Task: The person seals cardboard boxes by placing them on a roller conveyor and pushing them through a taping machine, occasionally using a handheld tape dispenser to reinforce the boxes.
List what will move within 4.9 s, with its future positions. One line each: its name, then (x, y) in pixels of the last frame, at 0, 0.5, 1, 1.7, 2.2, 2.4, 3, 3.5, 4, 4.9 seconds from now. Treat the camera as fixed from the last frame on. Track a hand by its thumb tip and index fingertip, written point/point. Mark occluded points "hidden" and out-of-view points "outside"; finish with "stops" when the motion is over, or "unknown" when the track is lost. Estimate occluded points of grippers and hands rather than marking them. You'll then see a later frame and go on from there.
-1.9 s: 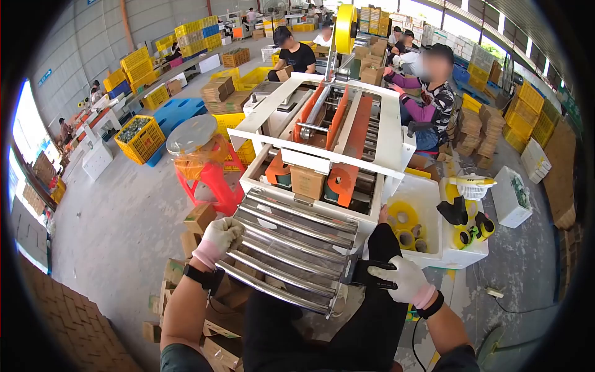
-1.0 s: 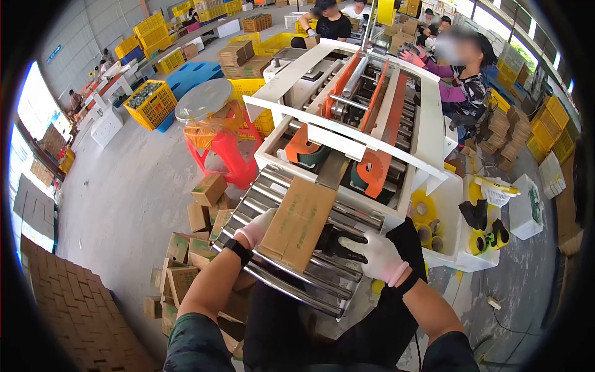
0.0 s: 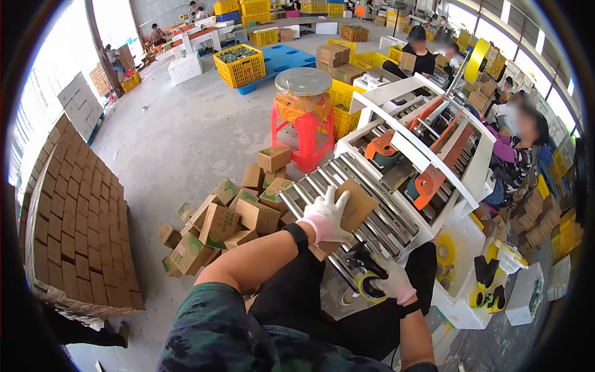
black handheld tape dispenser: (366, 270) (375, 279) (378, 284) (436, 256) (411, 211) (400, 211) (367, 259) (373, 274) (377, 278) (414, 292)
small cardboard box: (344, 216) (217, 225) (217, 225) (217, 225) (217, 225) (217, 225) (217, 225) (217, 225) (217, 225) hidden
small cardboard box: hidden hidden hidden (412, 170) (374, 189) (365, 195) (346, 217) (240, 206) (234, 223) (234, 223)
left hand: (347, 239)/(341, 192) (319, 237)/(317, 242) (357, 271)/(361, 275) (355, 158)/(358, 160) (360, 170)/(362, 169) (358, 182)/(360, 180) (350, 245)/(333, 193) (269, 220)/(249, 189) (358, 256)/(364, 268) (319, 210)/(318, 215)
right hand: (375, 282)/(374, 254) (382, 296)/(385, 270) (386, 301)/(385, 280) (447, 277)/(443, 256) (425, 228)/(416, 208) (414, 231)/(402, 210) (373, 264)/(367, 242) (383, 289)/(382, 264) (386, 294)/(383, 273) (427, 309)/(419, 292)

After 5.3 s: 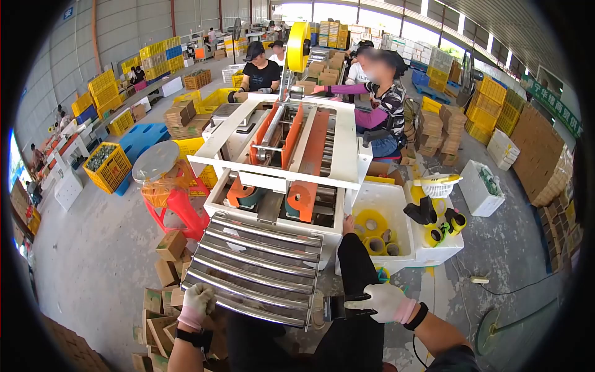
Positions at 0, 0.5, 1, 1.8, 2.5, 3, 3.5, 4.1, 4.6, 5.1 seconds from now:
black handheld tape dispenser: (346, 307) (345, 302) (342, 255) (284, 242) (273, 295) (293, 309) (290, 328) (317, 306) (321, 240) (288, 238)
small cardboard box: hidden hidden (263, 202) (254, 240) (235, 284) (168, 304) (122, 301) stops
small cardboard box: hidden hidden hidden hidden hidden hidden hidden (252, 206) (252, 206) (251, 231)
left hand: (210, 289)/(212, 293) (211, 281)/(215, 285) (198, 229)/(203, 227) (241, 242)/(242, 239) (254, 309)/(218, 267) (176, 318)/(145, 291) (263, 325)/(276, 318) (201, 295)/(206, 297) (204, 211)/(208, 212) (245, 237)/(240, 227)
right hand: (370, 308)/(346, 307) (372, 305)/(346, 301) (363, 261)/(344, 255) (307, 248)/(282, 243) (297, 298)/(268, 291) (317, 310)/(288, 301) (320, 328)/(288, 325) (345, 309)/(317, 306) (349, 249)/(326, 238) (310, 247)/(288, 235)

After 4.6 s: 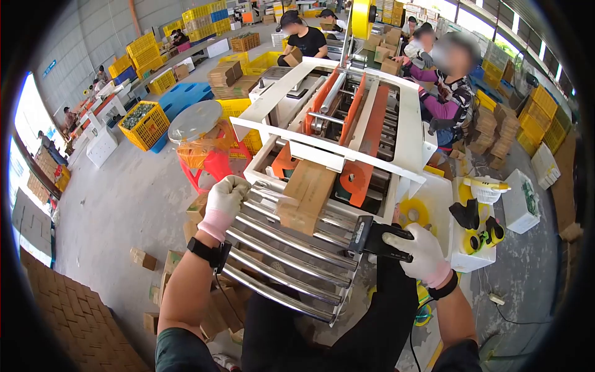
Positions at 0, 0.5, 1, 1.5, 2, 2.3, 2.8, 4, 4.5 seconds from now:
black handheld tape dispenser: (377, 239) (336, 225) (311, 294) (338, 313) (331, 325) (337, 324) (379, 314) (390, 257) (364, 225)
small cardboard box: (307, 196) (296, 214) (269, 276) (178, 287) (185, 281) stops
left hand: (243, 185)/(248, 187) (286, 216)/(281, 203) (286, 300)/(255, 253) (211, 300)/(182, 276) (303, 314)/(316, 320) (286, 310)/(290, 310) (236, 281)/(238, 287) (242, 196)/(248, 199) (258, 187)/(262, 190)
right hand: (404, 255)/(384, 239) (358, 239)/(336, 223) (327, 303)/(307, 286) (355, 323)/(341, 302) (348, 335)/(335, 320) (370, 330)/(344, 323) (403, 322)/(381, 316) (413, 272)/(395, 257) (386, 237)/(367, 223)

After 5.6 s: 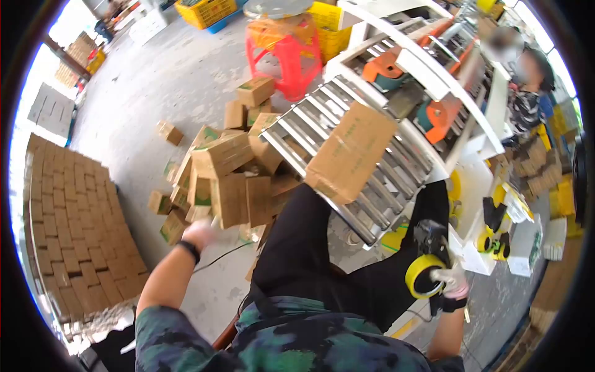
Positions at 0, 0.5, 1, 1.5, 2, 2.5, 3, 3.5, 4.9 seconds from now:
black handheld tape dispenser: (429, 260) (422, 282) (444, 288) (450, 286) (452, 285) (454, 284) (461, 287) (447, 289) (490, 257)
left hand: (229, 234)/(217, 220) (416, 283)/(435, 251) (405, 145)/(391, 124) (414, 161)/(394, 132) unknown
right hand: (433, 275)/(437, 237) (422, 296)/(429, 269) (438, 309)/(442, 285) (441, 315)/(444, 290) unknown

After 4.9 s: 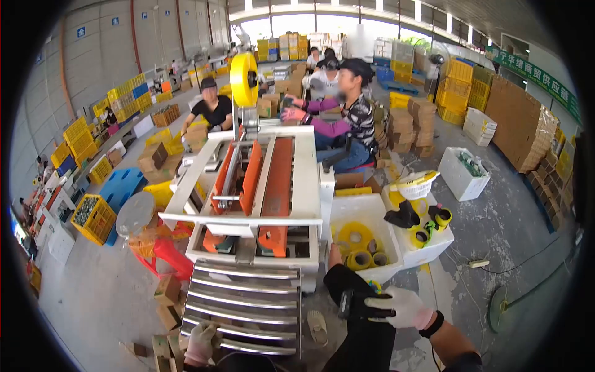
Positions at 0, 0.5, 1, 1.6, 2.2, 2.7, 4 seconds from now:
black handheld tape dispenser: (363, 306) (319, 323) (303, 286) (294, 288) (292, 299) (282, 333) (262, 279)
left hand: (211, 323)/(218, 326) (274, 315)/(301, 321) (138, 267)/(141, 268) (230, 279)/(256, 288) (257, 298)/(271, 310) (248, 330)/(249, 338) (230, 286)/(230, 282)
right hand: (375, 318)/(366, 303) (342, 329)/(324, 319) (324, 292)/(306, 283) (303, 304)/(294, 278) (310, 313)/(296, 287) (311, 338)/(284, 329) (283, 284)/(259, 275)

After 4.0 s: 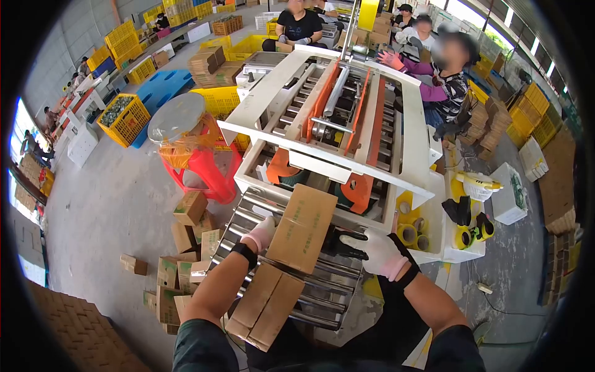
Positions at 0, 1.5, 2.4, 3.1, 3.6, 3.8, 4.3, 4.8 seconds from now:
black handheld tape dispenser: (342, 243) (305, 335) (296, 344) (314, 355) (383, 282) (370, 251) (318, 299) (300, 327)
small cardboard box: (266, 306) (266, 306) (226, 321) hidden hidden hidden hidden hidden
small cardboard box: (302, 228) (166, 309) stops
small cardboard box: hidden hidden hidden (310, 246) (310, 246) (310, 246) (274, 281) (240, 339)
left hand: (284, 232)/(283, 226) (267, 315)/(276, 320) (220, 302)/(243, 301) (278, 342)/(299, 330) (227, 211)/(238, 207) (255, 202)/(252, 200) (259, 274)/(254, 268) (215, 334)/(222, 333)
right hand: (366, 255)/(342, 237) (354, 339)/(308, 340) (296, 342)/(262, 331) (348, 353)/(312, 359) (406, 292)/(390, 284) (391, 259)/(372, 248) (343, 305)/(316, 296) (284, 355)/(261, 354)

